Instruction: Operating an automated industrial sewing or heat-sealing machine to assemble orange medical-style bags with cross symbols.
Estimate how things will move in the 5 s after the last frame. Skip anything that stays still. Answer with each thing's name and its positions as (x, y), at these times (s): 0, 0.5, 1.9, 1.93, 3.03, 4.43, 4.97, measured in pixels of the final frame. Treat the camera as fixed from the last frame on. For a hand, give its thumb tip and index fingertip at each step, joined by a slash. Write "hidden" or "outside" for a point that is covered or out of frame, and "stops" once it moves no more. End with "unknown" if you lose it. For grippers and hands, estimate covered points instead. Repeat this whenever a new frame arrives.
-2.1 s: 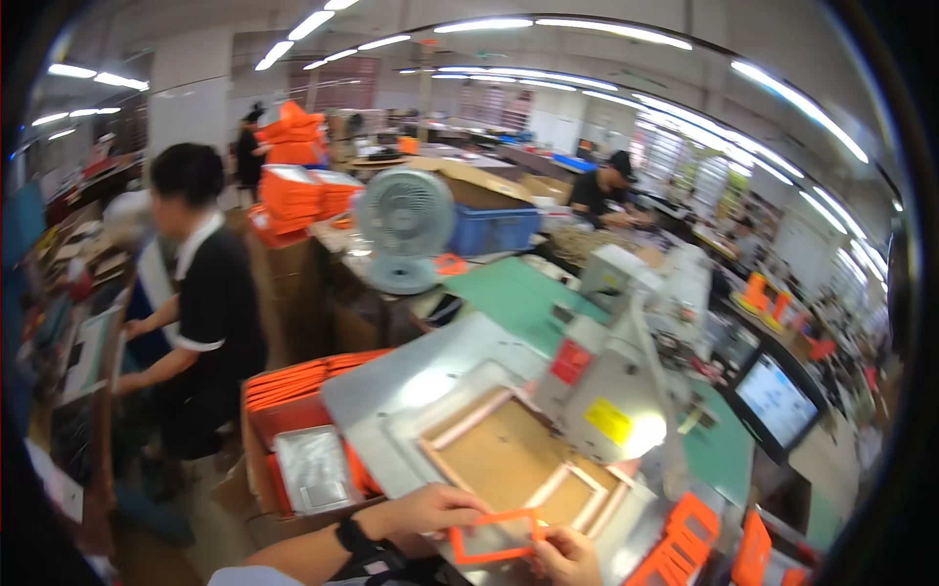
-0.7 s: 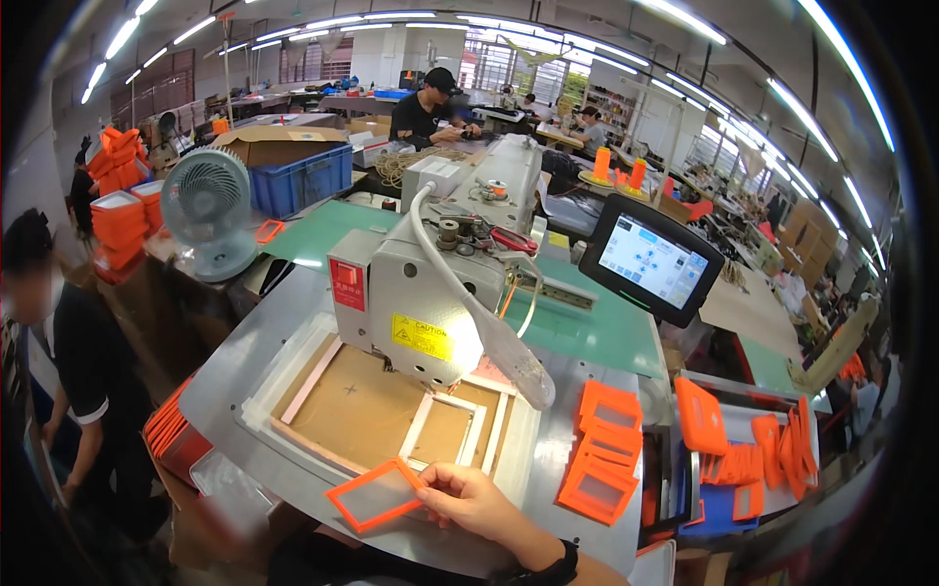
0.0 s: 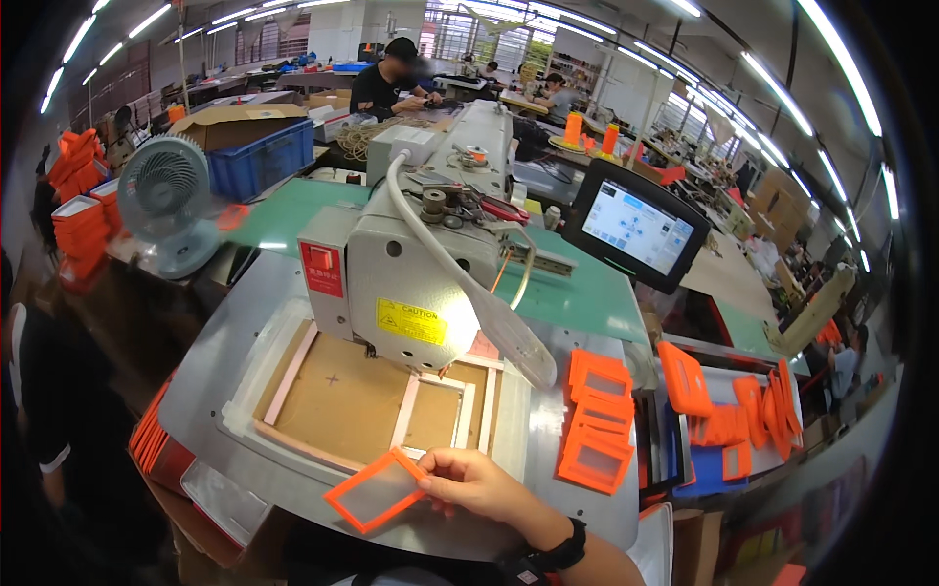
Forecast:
small orange frame with clear window: (379, 491) (380, 504) (456, 421) (453, 420) (433, 426) (436, 415) (436, 415)
orange case shell with white cross and silver lining: hidden hidden hidden hidden hidden (668, 543) (641, 560)
left hand: (256, 566)/(258, 571) (262, 568)/(261, 569) (356, 422)/(379, 377) (355, 419)/(375, 374) (407, 456)/(426, 404) (377, 443)/(404, 435) (376, 442)/(406, 437)
right hand: (417, 483)/(415, 485) (419, 485)/(418, 489) (479, 394)/(479, 384) (475, 394)/(476, 382) (468, 426)/(477, 416) (518, 508)/(543, 477) outside

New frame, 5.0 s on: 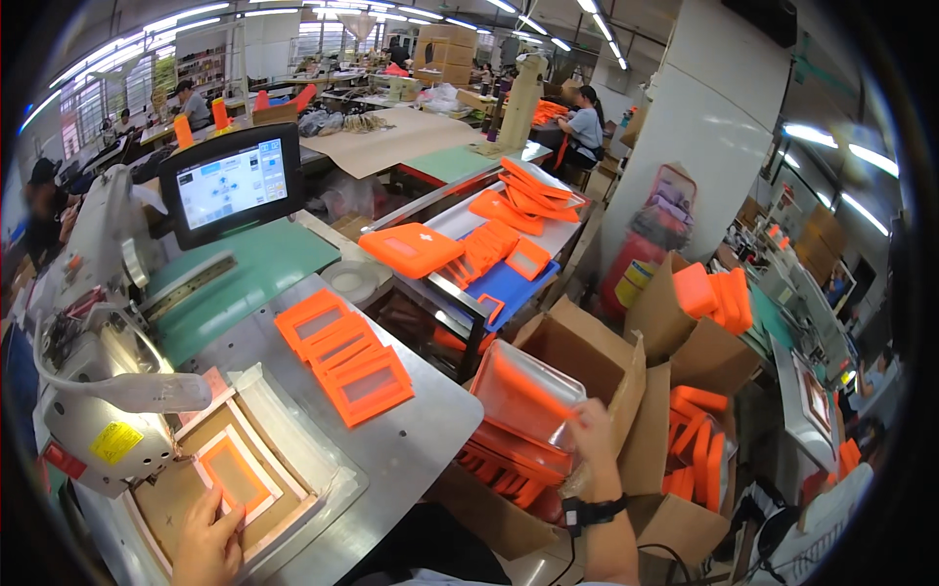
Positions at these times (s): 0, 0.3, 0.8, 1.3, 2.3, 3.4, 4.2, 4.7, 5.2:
orange case shell with white cross and silver lining: (525, 396) (603, 310) outside (149, 543) (180, 515) (194, 505) (192, 505) (194, 503) (209, 489)
left hand: (232, 533)/(239, 510) (240, 540)/(241, 513) outside outside outside/(212, 572) (238, 547)/(207, 480) (234, 540)/(206, 476) (252, 562)/(213, 489) (250, 572)/(210, 494)
right hand: (571, 419)/(575, 414) (641, 368)/(637, 355) (392, 563)/(378, 551) (265, 539)/(243, 522) (323, 498)/(289, 480) (323, 500)/(299, 481) (320, 498)/(297, 482) (320, 502)/(294, 480) (288, 471)/(254, 435)

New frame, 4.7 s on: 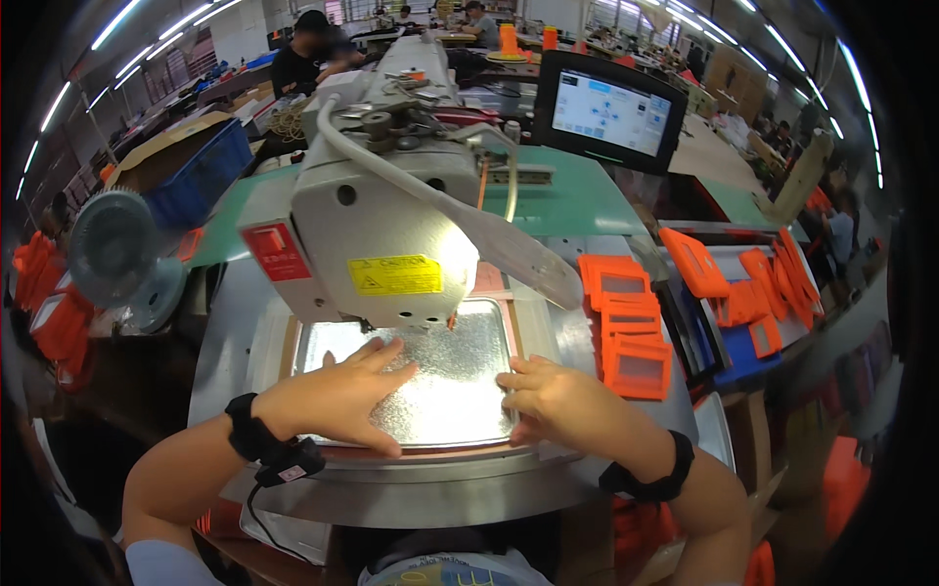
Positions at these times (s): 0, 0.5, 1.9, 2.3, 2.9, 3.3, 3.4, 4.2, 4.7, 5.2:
orange case shell with white cross and silver lining: (411, 378) (422, 372) (408, 393) (408, 385) (410, 378) (426, 384) (431, 380) (403, 388) (403, 383) (390, 382)
left hand: (396, 453)/(412, 366) (387, 461)/(406, 369) (407, 470)/(432, 394) (412, 466)/(433, 387) (415, 455)/(429, 379) (392, 443)/(411, 366) (395, 444)/(415, 367) (418, 461)/(435, 391) (427, 458)/(438, 389) (414, 460)/(427, 393)
right hand: (520, 442)/(513, 409) (511, 397)/(503, 346) (528, 424)/(516, 359) (534, 424)/(518, 333) (523, 419)/(528, 367) (505, 414)/(513, 399) (509, 416)/(517, 405) (523, 429)/(506, 331) (528, 429)/(514, 335) (516, 434)/(503, 342)

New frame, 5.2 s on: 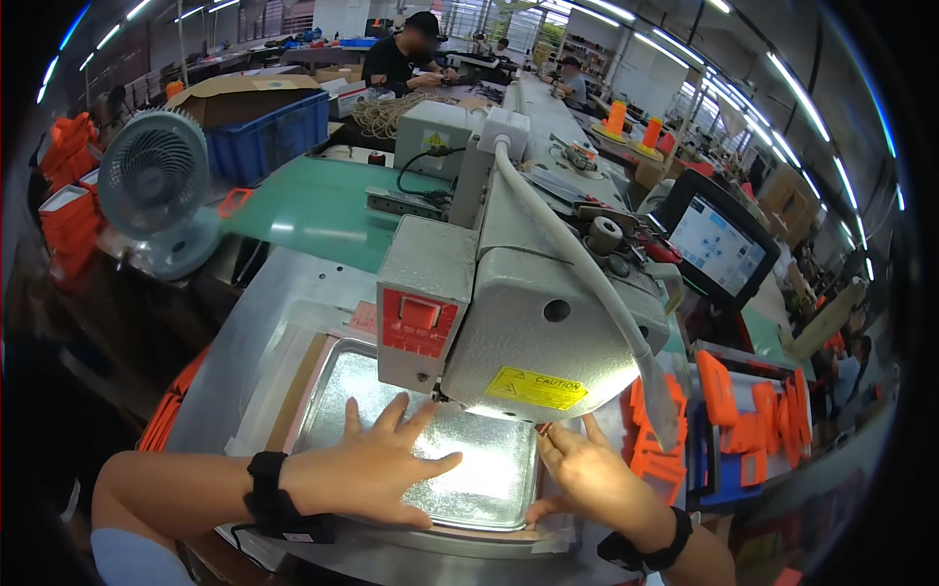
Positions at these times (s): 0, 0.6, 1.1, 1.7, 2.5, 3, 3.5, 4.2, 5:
orange case shell with white cross and silver lining: (421, 439) (398, 421) (409, 414) (438, 423) (470, 432) (439, 439) (439, 435) (437, 443) (423, 445)
red-handled thread snips: (656, 248) (656, 248) (656, 248) (656, 248) (656, 248) (656, 248) (656, 248) (656, 248) (661, 224)
left hand: (427, 524)/(456, 461) (392, 504)/(429, 443) (401, 471)/(429, 415) (428, 433)/(425, 392) (460, 447)/(455, 414) (437, 502)/(446, 423) (323, 418)/(331, 379) (323, 430)/(326, 385) (401, 512)/(396, 499)
right hand: (529, 519)/(544, 431) (500, 503)/(521, 427) (512, 460)/(517, 407) (549, 396)/(539, 373) (547, 417)/(548, 387) (536, 485)/(551, 415) (533, 484)/(548, 459) (544, 489)/(553, 466) (669, 206)/(669, 218)

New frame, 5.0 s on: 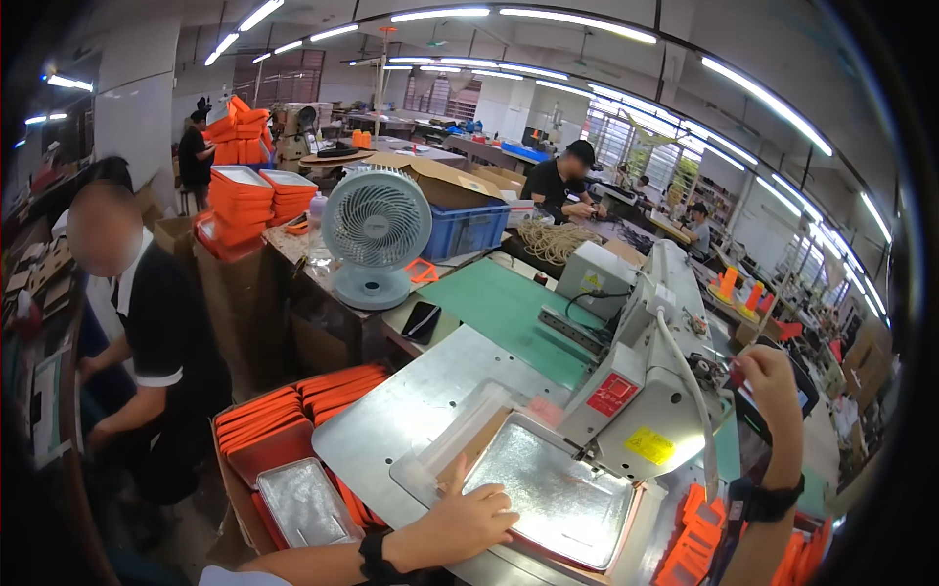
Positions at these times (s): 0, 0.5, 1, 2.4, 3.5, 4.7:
orange case shell with white cross and silver lining: (547, 491) (551, 490) (568, 501) (572, 500) (533, 456) (375, 357)
red-handled thread snips: (738, 372) outside (582, 570) (572, 550) (567, 537) (519, 467)
left hand: (507, 537)/(508, 527) (514, 526)/(514, 520) (525, 502)/(520, 496) (538, 501)/(531, 491) (465, 442)/(469, 425) (358, 425)/(349, 400)
right hand: (745, 361)/(744, 369) outside (578, 576)/(592, 574) (557, 545)/(566, 545) (581, 549)/(587, 527) (513, 481)/(516, 452)

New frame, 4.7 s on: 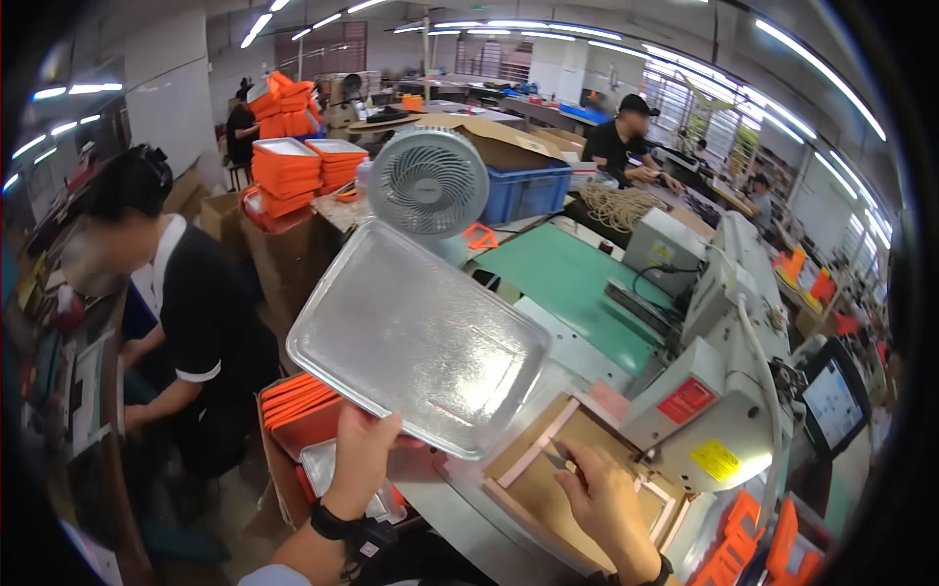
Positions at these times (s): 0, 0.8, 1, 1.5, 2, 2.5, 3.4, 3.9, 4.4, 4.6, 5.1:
small orange frame with clear window: hidden (357, 389) (355, 397) (360, 392) (391, 498) (438, 560) (390, 502) (388, 502) (406, 504) (408, 505) hidden
orange case shell with white cross and silver lining: (417, 337) (381, 354) (388, 365) (393, 370) (373, 417) (386, 467) (380, 438) (370, 441) (380, 441) (382, 441) (268, 396)
red-handled thread snips: (566, 463) (545, 475) (535, 480) (523, 488) (529, 517) (519, 527) (515, 562) (513, 579) (514, 580) (515, 579) (540, 568)
left hand: (395, 412)/(388, 383) (421, 392)/(480, 393) (426, 405)/(491, 411) (432, 411)/(486, 414) (424, 409)/(479, 408) (465, 440)/(523, 453) (423, 416)/(464, 415) (416, 403)/(456, 416) (432, 407)/(470, 422) (433, 415)/(467, 428) (235, 399)/(240, 405)
right hand: (559, 479)/(565, 447) (539, 481)/(540, 466) (530, 489)/(533, 476) (523, 499)/(525, 485) (488, 518)/(494, 509) (486, 527)/(494, 522) outside (521, 579)/(485, 552) (528, 584)/(494, 550) (527, 584)/(496, 552) (544, 576)/(521, 545)

